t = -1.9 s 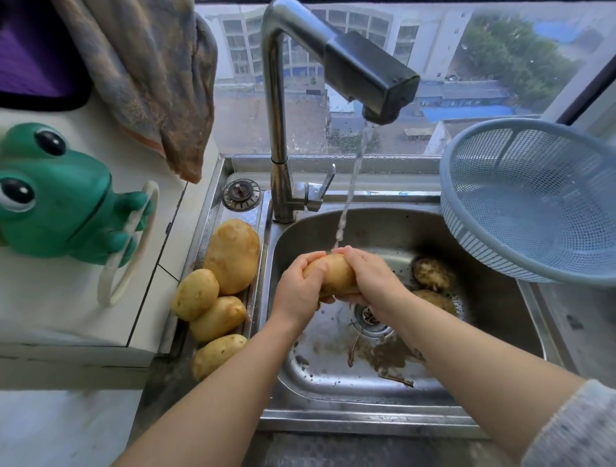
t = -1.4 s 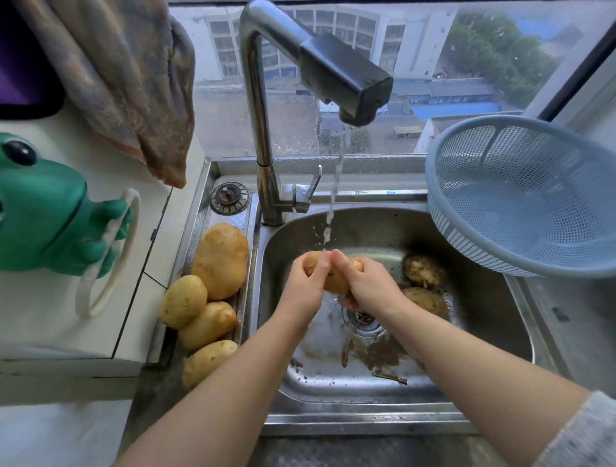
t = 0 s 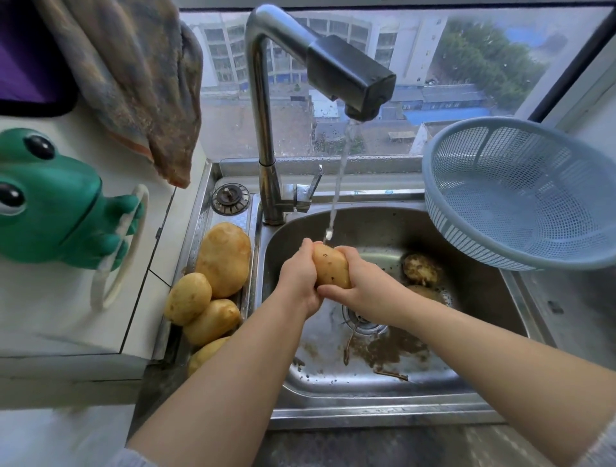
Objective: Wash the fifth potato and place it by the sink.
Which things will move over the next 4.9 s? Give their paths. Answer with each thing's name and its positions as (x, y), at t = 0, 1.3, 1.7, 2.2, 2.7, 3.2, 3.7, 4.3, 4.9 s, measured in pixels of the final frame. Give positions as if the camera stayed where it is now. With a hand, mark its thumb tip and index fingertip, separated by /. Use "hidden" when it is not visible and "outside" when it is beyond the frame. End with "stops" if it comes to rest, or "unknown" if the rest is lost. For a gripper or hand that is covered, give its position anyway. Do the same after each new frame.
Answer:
oval yellow potato: (329, 267) (334, 253) (335, 258) (331, 260) (331, 253) (327, 244) (321, 250) (310, 257) (306, 259)
left hand: (309, 240)/(326, 246) (342, 244)/(333, 227) (343, 253)/(333, 235) (329, 255)/(327, 237) (330, 250)/(326, 232) (321, 239)/(319, 231) (316, 243)/(307, 236) (306, 252)/(293, 245) (295, 249)/(295, 247)
right hand: (314, 285)/(327, 244) (329, 280)/(327, 229) (333, 285)/(326, 236) (329, 286)/(320, 236) (330, 280)/(320, 231) (323, 229)/(323, 221) (340, 249)/(331, 227) (327, 251)/(313, 233) (323, 240)/(312, 231)

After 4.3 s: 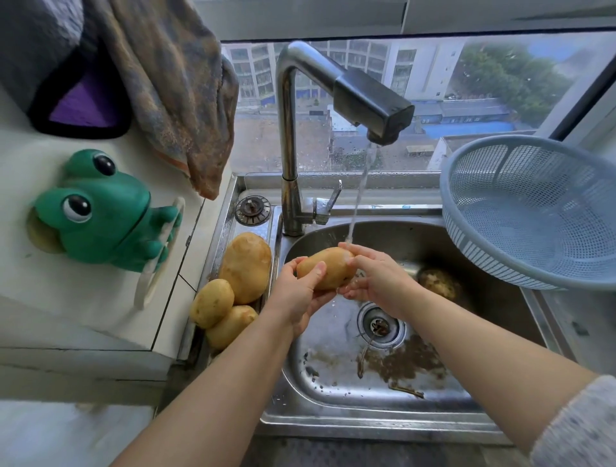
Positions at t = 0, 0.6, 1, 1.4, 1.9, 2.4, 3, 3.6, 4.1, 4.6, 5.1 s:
oval yellow potato: (327, 268) (324, 270) (331, 276) (337, 264) (334, 265) (329, 269) (330, 262) (354, 268) (354, 267) (347, 266) (346, 259)
left hand: (324, 262)/(312, 256) (313, 260)/(313, 258) (322, 256)/(326, 266) (330, 242)/(329, 255) (328, 242)/(332, 255) (321, 247)/(325, 259) (326, 239)/(328, 251) (335, 258)/(345, 251) (349, 261)/(352, 252) (342, 266)/(343, 251) (356, 256)/(349, 246)
right hand: (344, 263)/(331, 244) (341, 251)/(330, 243) (340, 275)/(329, 250) (340, 265)/(334, 242) (342, 265)/(334, 245) (331, 267)/(329, 250) (344, 268)/(333, 243) (342, 284)/(346, 249) (344, 290)/(347, 245) (338, 288)/(339, 242) (334, 279)/(341, 239)

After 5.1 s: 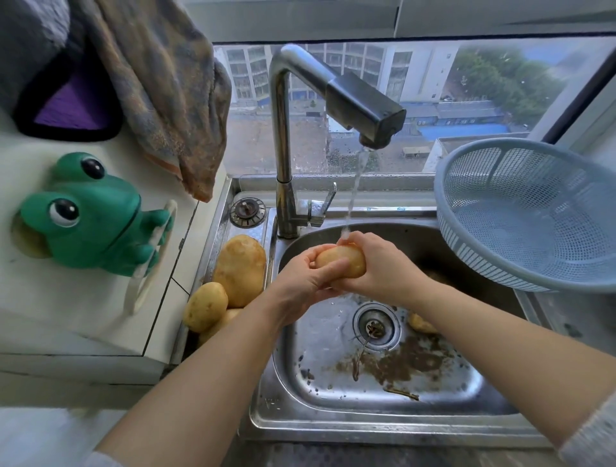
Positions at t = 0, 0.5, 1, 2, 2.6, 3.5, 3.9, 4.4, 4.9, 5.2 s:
oval yellow potato: (341, 262) (343, 264) (337, 270) (340, 267) (340, 269) (331, 287) (328, 286) (332, 277) (329, 279) (333, 276)
left hand: (350, 259)/(343, 249) (319, 246)/(336, 242) (318, 245)/(329, 247) (329, 250)/(329, 239) (330, 249)/(327, 240) (328, 280)/(323, 270) (315, 265)/(317, 270) (321, 270)/(319, 266) (319, 271)/(318, 269) (322, 266)/(324, 267)
right hand: (328, 282)/(335, 241) (338, 252)/(342, 257) (329, 260)/(332, 260) (336, 252)/(333, 248) (339, 258)/(331, 253) (342, 263)/(340, 282) (334, 264)/(326, 275) (326, 273)/(328, 251) (325, 280)/(328, 253) (327, 272)/(331, 249)

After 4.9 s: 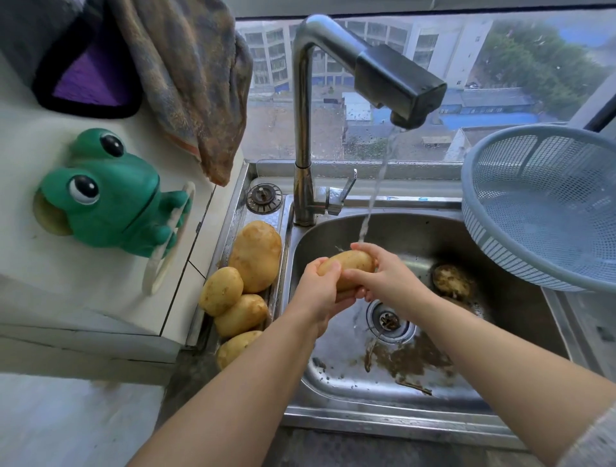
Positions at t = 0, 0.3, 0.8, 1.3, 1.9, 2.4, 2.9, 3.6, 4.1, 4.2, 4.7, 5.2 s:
oval yellow potato: (346, 269) (350, 266) (349, 267) (354, 271) (334, 273) (339, 274) (340, 266) (346, 269) (342, 265) (346, 262) (352, 258) (350, 256)
left hand: (335, 260)/(334, 258) (339, 256)/(341, 256) (334, 260)/(358, 276) (335, 265)/(370, 288) (321, 245)/(340, 269) (328, 246)/(339, 272) (327, 238)/(337, 258) (333, 249)/(344, 251) (328, 244)/(340, 244) (328, 244)/(342, 245) (340, 243)/(342, 235) (337, 237)/(341, 237)
right hand: (341, 269)/(346, 242) (344, 262)/(349, 238) (328, 255)/(338, 232) (359, 227)/(345, 243) (333, 260)/(326, 246) (349, 267)/(331, 255) (344, 262)/(334, 238) (354, 243)/(338, 240) (342, 241)/(334, 238) (330, 256)/(338, 233) (357, 222)/(350, 230) (349, 228)/(343, 230)

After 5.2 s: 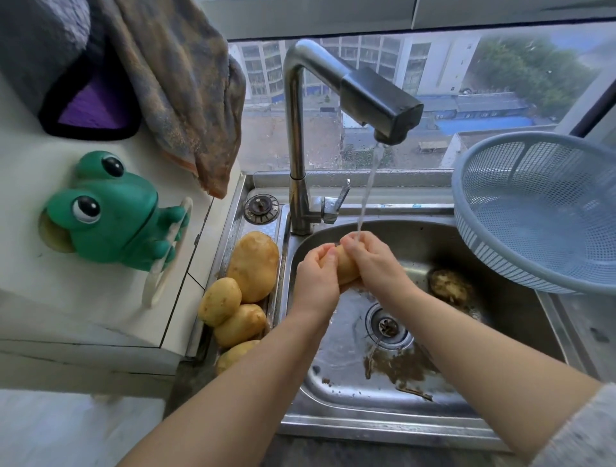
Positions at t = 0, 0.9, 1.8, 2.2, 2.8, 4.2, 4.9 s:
oval yellow potato: (346, 264) (334, 272) (347, 266) (348, 271) (348, 263) (339, 265) (346, 269)
left hand: (332, 246)/(336, 245) (321, 254)/(328, 255) (335, 253)/(334, 243) (364, 300)/(351, 262) (359, 282)/(333, 243) (339, 248)/(334, 234) (363, 270)/(351, 239)
right hand: (343, 236)/(338, 239) (340, 271)/(332, 252) (356, 238)/(343, 246) (344, 244)/(346, 249) (343, 241)/(347, 233) (339, 249)/(331, 230) (347, 235)/(344, 233)

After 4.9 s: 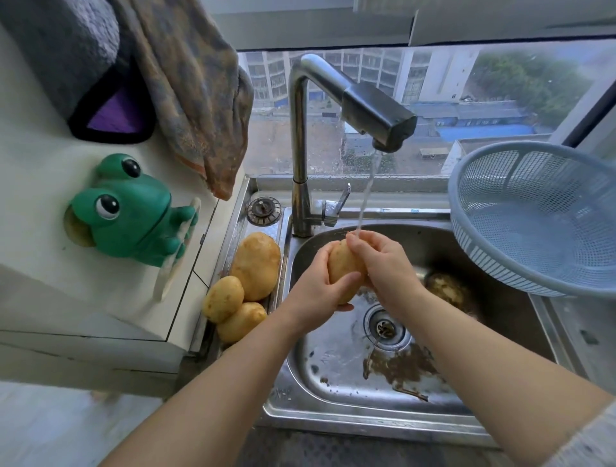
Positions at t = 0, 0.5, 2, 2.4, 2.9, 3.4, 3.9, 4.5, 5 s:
left hand: (361, 270)/(350, 240) (358, 282)/(346, 243) (352, 283)/(340, 242) (350, 282)/(339, 241) (355, 279)/(342, 239) (356, 276)/(345, 251) (359, 270)/(347, 235) (335, 232)/(342, 248) (322, 233)/(329, 245)
right hand: (346, 236)/(343, 235) (348, 256)/(338, 246) (342, 260)/(332, 246) (346, 257)/(333, 244) (335, 256)/(335, 243) (340, 269)/(335, 244) (340, 257)/(338, 238) (356, 242)/(338, 244) (339, 241)/(332, 235)

